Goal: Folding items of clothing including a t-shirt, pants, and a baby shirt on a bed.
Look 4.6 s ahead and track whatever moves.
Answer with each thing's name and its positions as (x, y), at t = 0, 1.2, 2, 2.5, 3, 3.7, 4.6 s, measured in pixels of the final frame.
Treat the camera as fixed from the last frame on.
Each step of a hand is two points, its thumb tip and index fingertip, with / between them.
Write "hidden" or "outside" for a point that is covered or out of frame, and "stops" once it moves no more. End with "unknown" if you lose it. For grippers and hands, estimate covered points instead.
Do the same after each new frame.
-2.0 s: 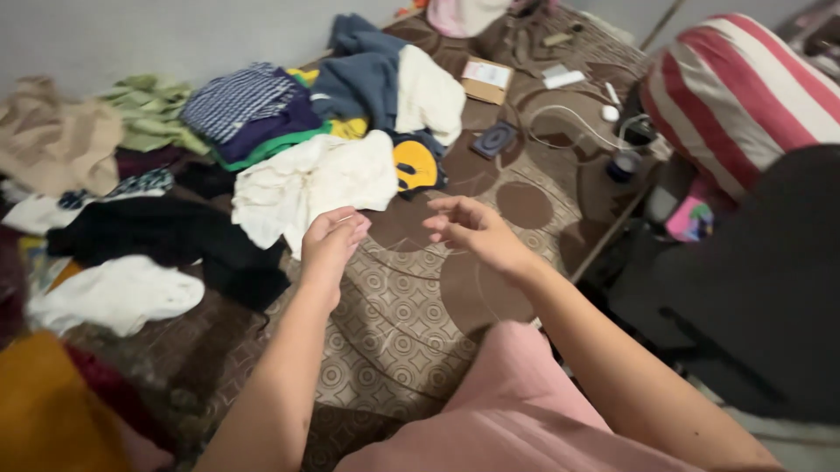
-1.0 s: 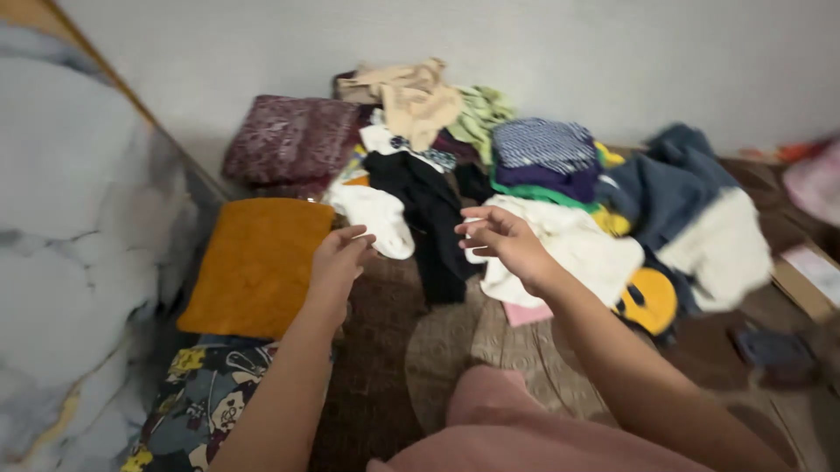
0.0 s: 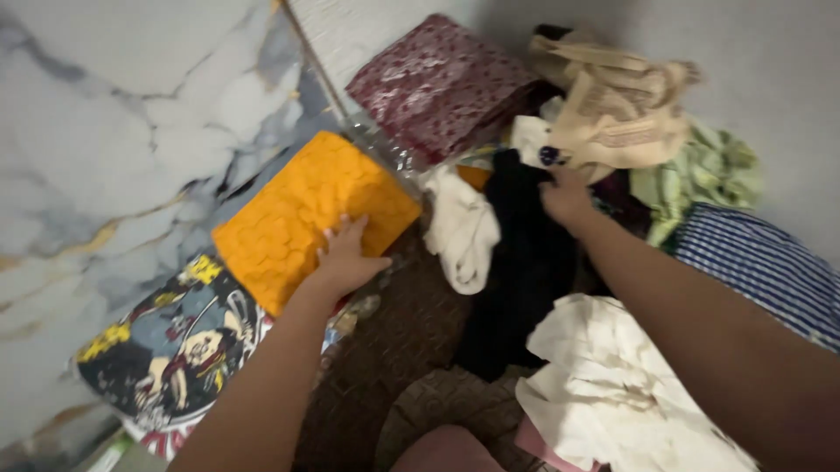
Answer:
white long-sleeved shirt with bow print: (538, 144) (582, 162) outside outside outside hidden hidden
left hand: (388, 264)/(363, 215) (387, 275)/(369, 228) outside outside outside unknown
right hand: (539, 187)/(543, 170) (626, 183)/(603, 165) outside outside outside unknown

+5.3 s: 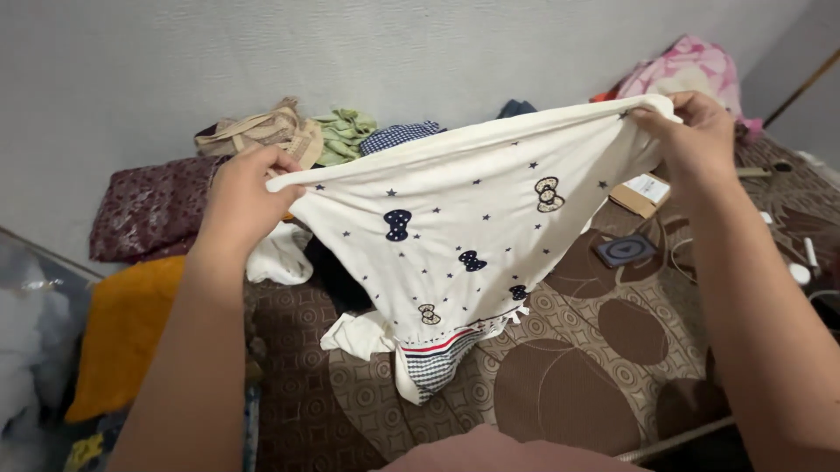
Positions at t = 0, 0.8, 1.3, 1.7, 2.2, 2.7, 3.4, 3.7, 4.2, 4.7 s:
white long-sleeved shirt with bow print: (453, 236) (452, 254) (455, 258) (459, 279) (452, 276) (442, 268) (428, 341) (426, 361) (428, 157) (440, 100)
left hand: (304, 191)/(294, 171) (305, 172)/(307, 162) (313, 190)/(304, 180) (347, 240)/(343, 233) (338, 220)/(338, 228) (292, 197)/(298, 197) (289, 326)/(289, 315) (302, 375)/(303, 369) outside (272, 142)/(282, 146)
right hand: (638, 114)/(652, 109) (694, 187)/(696, 181) (690, 195)/(691, 192) (656, 208)/(643, 215) (636, 232)/(641, 209) (648, 247)/(652, 240) (585, 352)/(584, 358) (546, 402)/(550, 410) (624, 58)/(618, 48) (625, 144)/(611, 141)

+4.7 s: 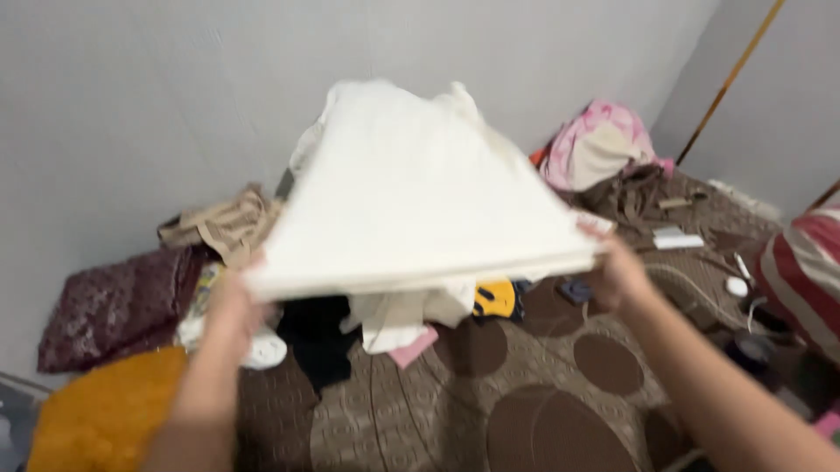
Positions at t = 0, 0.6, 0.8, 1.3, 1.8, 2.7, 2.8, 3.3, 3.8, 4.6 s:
white long-sleeved shirt with bow print: (413, 203) (428, 416) (424, 432) (425, 429) (432, 416) (437, 371) (430, 364) (433, 339) (407, 231) (388, 255)
left hand: (257, 267)/(267, 266) outside outside outside outside/(357, 468) (394, 355)/(396, 334) (388, 348)/(389, 320) (385, 259)/(386, 252) (380, 123)/(372, 119) (284, 148)/(276, 141)
right hand: (586, 230)/(573, 225) outside outside outside outside (519, 444)/(514, 447) (512, 438)/(509, 438) (544, 347)/(536, 347) (415, 257)/(430, 229) (440, 210)/(440, 192)

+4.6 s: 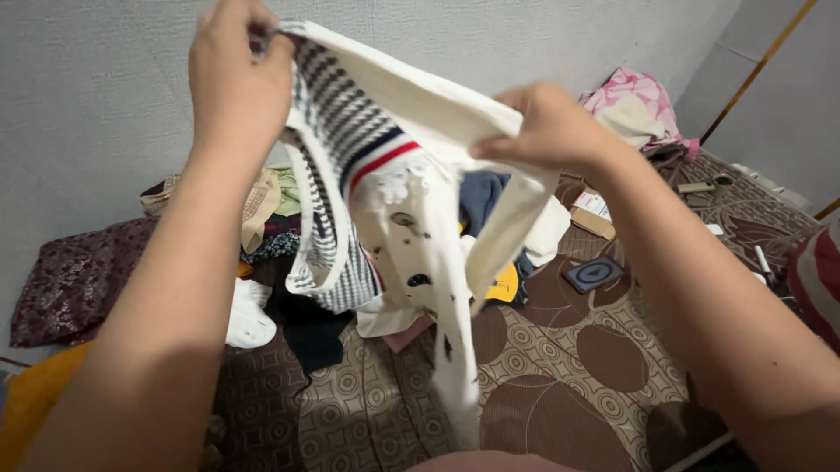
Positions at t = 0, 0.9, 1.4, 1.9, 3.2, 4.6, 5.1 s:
white long-sleeved shirt with bow print: (407, 210) (373, 229) (352, 231) (361, 229) (363, 272) (369, 286) (387, 308)
left hand: (282, 43)/(270, 31) (280, 57)/(313, 70) (222, 132)/(238, 147) (282, 29)/(308, 57) (190, 161)/(215, 178) (127, 217)/(152, 228) (194, 260)/(230, 278)
right hand: (484, 148)/(482, 127) (397, 184)/(359, 201) (396, 139)/(378, 116) (413, 184)/(390, 130) (514, 226)/(503, 228) (582, 206)/(573, 208) (599, 201)/(577, 215)

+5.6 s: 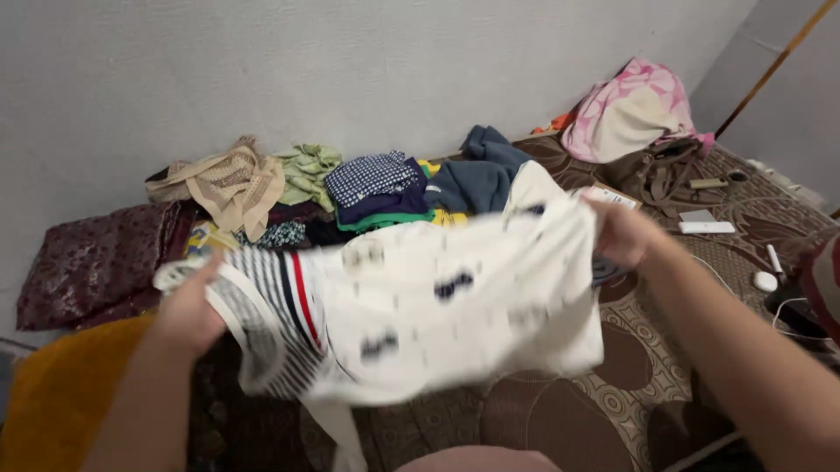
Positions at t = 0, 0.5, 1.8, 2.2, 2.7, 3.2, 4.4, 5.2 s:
white long-sleeved shirt with bow print: (407, 308) (401, 234) (406, 251) (411, 269) (427, 309) (425, 161) (425, 396) (407, 424)
left hand: (213, 251)/(236, 254) (157, 191)/(164, 195) (125, 221)/(129, 201) (155, 248)/(145, 226) (215, 298)/(219, 286) (198, 114)/(191, 93) outside outside
right hand: (582, 193)/(567, 202) (647, 133)/(627, 142) (629, 192)/(619, 165) (637, 204)/(640, 207) (627, 252)/(633, 243) (671, 112)/(683, 114) (608, 421)/(593, 412) (365, 253)/(377, 254)

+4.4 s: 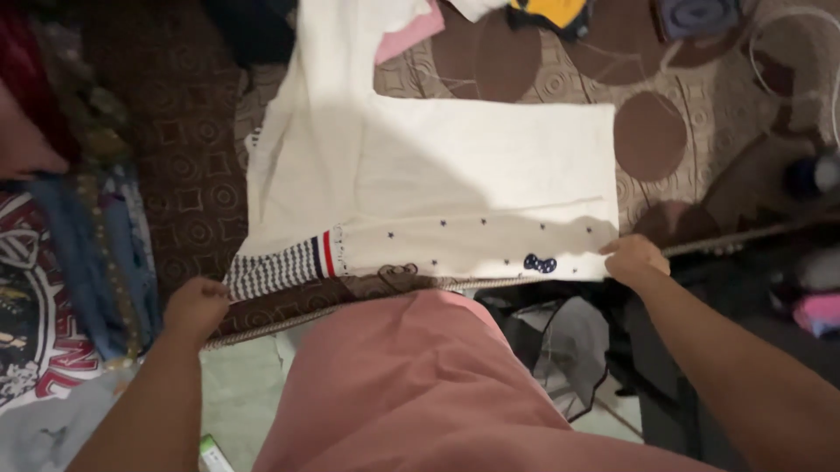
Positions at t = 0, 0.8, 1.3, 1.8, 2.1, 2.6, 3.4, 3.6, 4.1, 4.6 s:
white long-sleeved shirt with bow print: (420, 190) (395, 217) (399, 207) (456, 188) (454, 190) (449, 184) (433, 214) (430, 213) (410, 192) (401, 227)
left hand: (225, 298)/(221, 290) (261, 299)/(242, 299) (292, 242)/(293, 246) (307, 182)/(330, 207) (301, 217)/(310, 220) (276, 250)/(282, 247) (293, 162)/(265, 127) (278, 153)/(252, 143) (224, 146)/(214, 141) (224, 244)/(209, 238)
right hand: (612, 255)/(599, 242) outside (516, 131)/(494, 140) (584, 234)/(587, 213) (621, 250)/(623, 232) (613, 252)/(632, 234) (580, 163)/(583, 121) (572, 158)/(574, 117) (591, 124)/(592, 121) (588, 218)/(579, 214)

